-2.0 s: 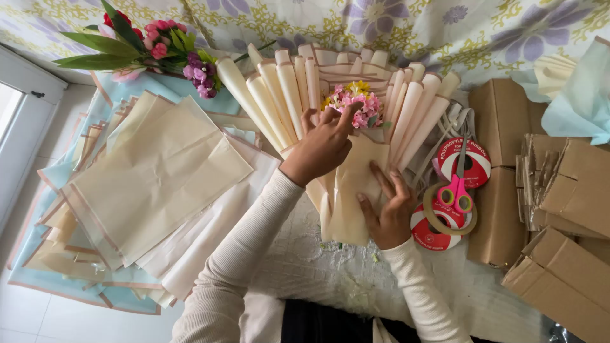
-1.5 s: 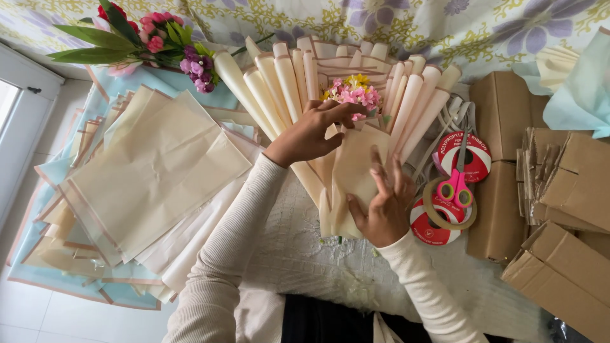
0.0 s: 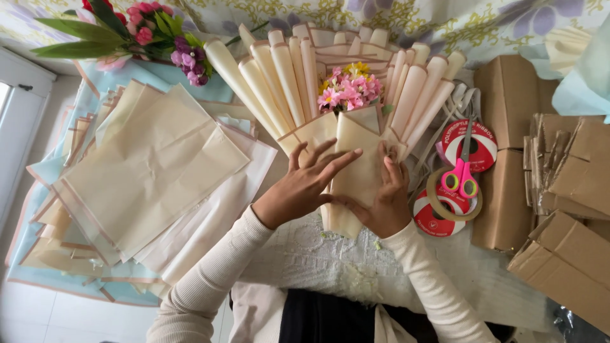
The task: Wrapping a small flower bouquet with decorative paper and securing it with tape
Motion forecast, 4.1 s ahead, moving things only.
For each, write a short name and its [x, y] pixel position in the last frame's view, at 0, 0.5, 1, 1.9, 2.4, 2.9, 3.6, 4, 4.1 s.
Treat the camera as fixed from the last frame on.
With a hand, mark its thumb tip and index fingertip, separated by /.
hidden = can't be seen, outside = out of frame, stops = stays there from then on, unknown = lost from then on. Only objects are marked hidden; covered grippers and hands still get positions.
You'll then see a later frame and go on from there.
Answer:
cream wrapping sheet with rose-gold border: [360, 170] [358, 166] [359, 167] [371, 195] [400, 269] [409, 189] [416, 170] [438, 166] [433, 144]
piece of clear tape: hidden hidden hidden [435, 133] [478, 167] [495, 113] [520, 114] [585, 108] [578, 107]
left hand: [334, 204]/[357, 148] [316, 192]/[335, 175] [351, 195]/[323, 158] [338, 191]/[333, 142] [340, 176]/[340, 140] [358, 201]/[353, 158] [354, 187]/[346, 152] [360, 187]/[353, 150] [363, 172]/[348, 137]
right hand: [335, 199]/[383, 160] [342, 194]/[385, 154] [369, 185]/[436, 174] [391, 193]/[435, 139] [462, 236]/[481, 190] [445, 178]/[495, 119] [444, 162]/[517, 123] [469, 155]/[585, 106] [477, 147]/[554, 93]

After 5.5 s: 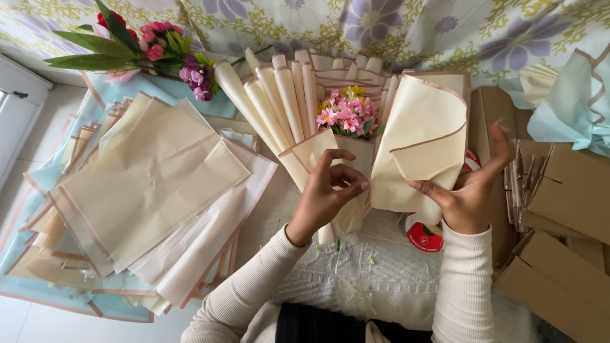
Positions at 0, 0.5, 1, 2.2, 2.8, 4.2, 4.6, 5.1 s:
cream wrapping sheet with rose-gold border: [421, 145] [424, 152] [432, 148] [447, 153] [378, 142] [347, 123] [342, 124] [331, 129]
piece of clear tape: [498, 125] [511, 139] [521, 130] [573, 194] [477, 169] [462, 150] [457, 147] [453, 145]
left hand: [367, 185]/[354, 163] [358, 188]/[342, 172] [360, 184]/[337, 176] [368, 189]/[362, 196] [374, 187]/[359, 183] [442, 201]/[448, 206] [432, 211]/[439, 198] [419, 231]/[439, 218]
right hand: [415, 180]/[493, 127] [414, 190]/[507, 144] [415, 191]/[521, 134] [525, 211]/[557, 190] [399, 192]/[465, 179] [410, 174]/[458, 152] [411, 171]/[450, 145] [386, 173]/[445, 145]

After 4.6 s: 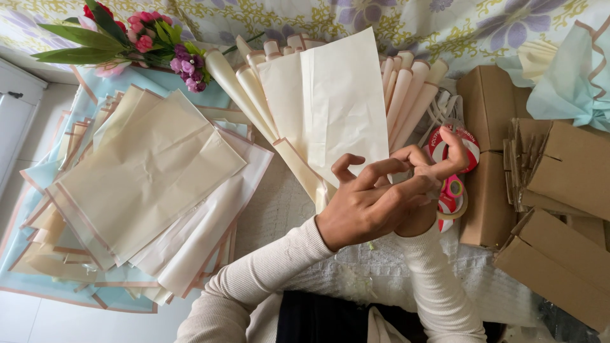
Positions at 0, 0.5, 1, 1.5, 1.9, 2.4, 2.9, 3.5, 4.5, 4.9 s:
cream wrapping sheet with rose-gold border: [329, 110] [320, 115] [422, 79] [392, 160] [363, 170] [364, 156] [374, 154] [377, 169] [381, 154] [385, 158]
piece of clear tape: [446, 129] [443, 127] [491, 119] [487, 137] [484, 149] [480, 163] hidden hidden hidden hidden
left hand: [420, 194]/[427, 181] [407, 214]/[426, 200] [304, 155]/[274, 136] [333, 192]/[329, 151] [314, 177]/[269, 145] [314, 138]/[264, 91] [303, 142]/[263, 108] [340, 168]/[314, 121] [345, 162]/[316, 131] [354, 167]/[331, 124]
right hand: [400, 154]/[439, 127] [377, 159]/[435, 127] [447, 157]/[488, 123] [451, 151]/[484, 147] [419, 163]/[477, 147] [420, 152]/[480, 133] [404, 169]/[451, 135] [406, 176]/[416, 137] [382, 158]/[472, 143] [388, 150]/[468, 126]

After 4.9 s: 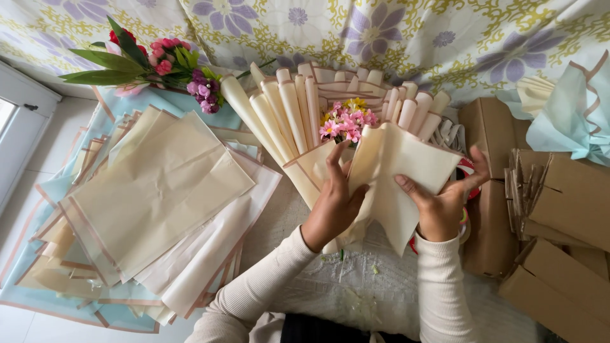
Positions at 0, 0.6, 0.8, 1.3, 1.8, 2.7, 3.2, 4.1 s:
cream wrapping sheet with rose-gold border: [397, 181] [394, 187] [394, 183] [402, 175] [395, 174] [385, 147] [392, 135] [396, 138]
piece of clear tape: hidden hidden hidden hidden hidden hidden [455, 203] [453, 219]
left hand: [366, 188]/[347, 146] [379, 179]/[357, 135] [376, 177]/[354, 142] [387, 212]/[355, 167] [377, 204]/[354, 164] [358, 185]/[333, 149] [366, 175]/[338, 138] [365, 181]/[340, 145]
right hand: [401, 173]/[479, 153] [383, 175]/[445, 165] [389, 172]/[452, 163] [408, 165]/[455, 162] [404, 168]/[466, 166] [435, 176]/[488, 165] [400, 201]/[400, 188] [392, 191]/[392, 190]

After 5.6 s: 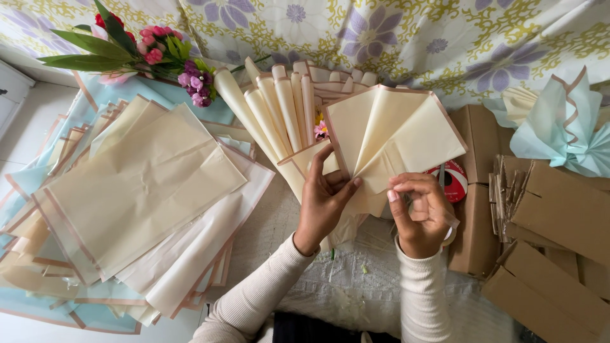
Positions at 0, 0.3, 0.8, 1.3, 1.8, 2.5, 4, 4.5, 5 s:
cream wrapping sheet with rose-gold border: [391, 141] [385, 140] [380, 142] [386, 143] [389, 142] [402, 145] [402, 138] stops
piece of clear tape: [451, 227] [445, 216] [443, 217] [450, 218] [442, 217] hidden [429, 223] [425, 228] [432, 227]
piece of clear tape: [404, 198] [392, 188] [386, 191] [385, 191] [385, 185] [369, 189] [366, 189] [366, 191] [369, 193]
left hand: [359, 181]/[334, 145] [355, 180]/[332, 146] [353, 181]/[330, 147] [356, 180]/[333, 146] [359, 181]/[335, 146] [368, 202]/[354, 152] [371, 202]/[357, 146] [369, 203]/[357, 150] [370, 204]/[357, 151]
right hand: [389, 191]/[397, 190] [382, 187]/[395, 192] [372, 193]/[404, 202] [381, 196]/[394, 184] [375, 186]/[393, 189] [379, 181]/[413, 178] [367, 183]/[406, 179] [366, 182]/[415, 175] [370, 184]/[440, 182]

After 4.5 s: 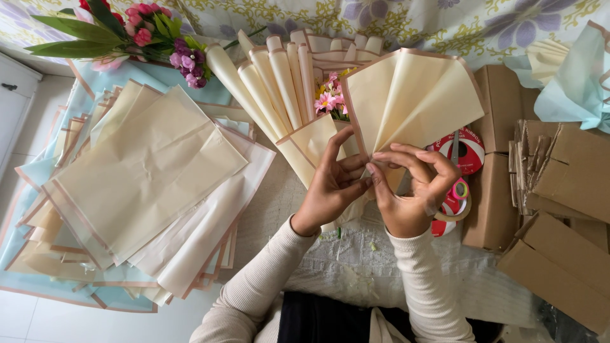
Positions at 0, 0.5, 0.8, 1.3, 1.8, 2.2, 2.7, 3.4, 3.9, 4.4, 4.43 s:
cream wrapping sheet with rose-gold border: [407, 110] [402, 111] [403, 113] [386, 113] [404, 117] [410, 117] stops
piece of clear tape: [432, 208] [439, 206] [443, 210] [433, 206] [448, 190] [453, 193] [459, 180] [456, 188] [448, 195] [438, 207] [438, 207]
left hand: [372, 183]/[357, 126] [373, 184]/[357, 127] [367, 183]/[351, 135] [360, 178]/[345, 134] [363, 183]/[351, 139] [366, 183]/[352, 139] [370, 186]/[360, 139] [369, 185]/[359, 141] [373, 187]/[361, 140] stops
right hand: [367, 161]/[421, 150] [371, 162]/[448, 157] [380, 165]/[443, 161] [372, 177]/[413, 168] [375, 171]/[427, 150] [377, 168]/[436, 148] [381, 166]/[440, 136] [382, 161]/[444, 140] [377, 163]/[442, 142] [378, 163]/[451, 156] [378, 163]/[455, 156]

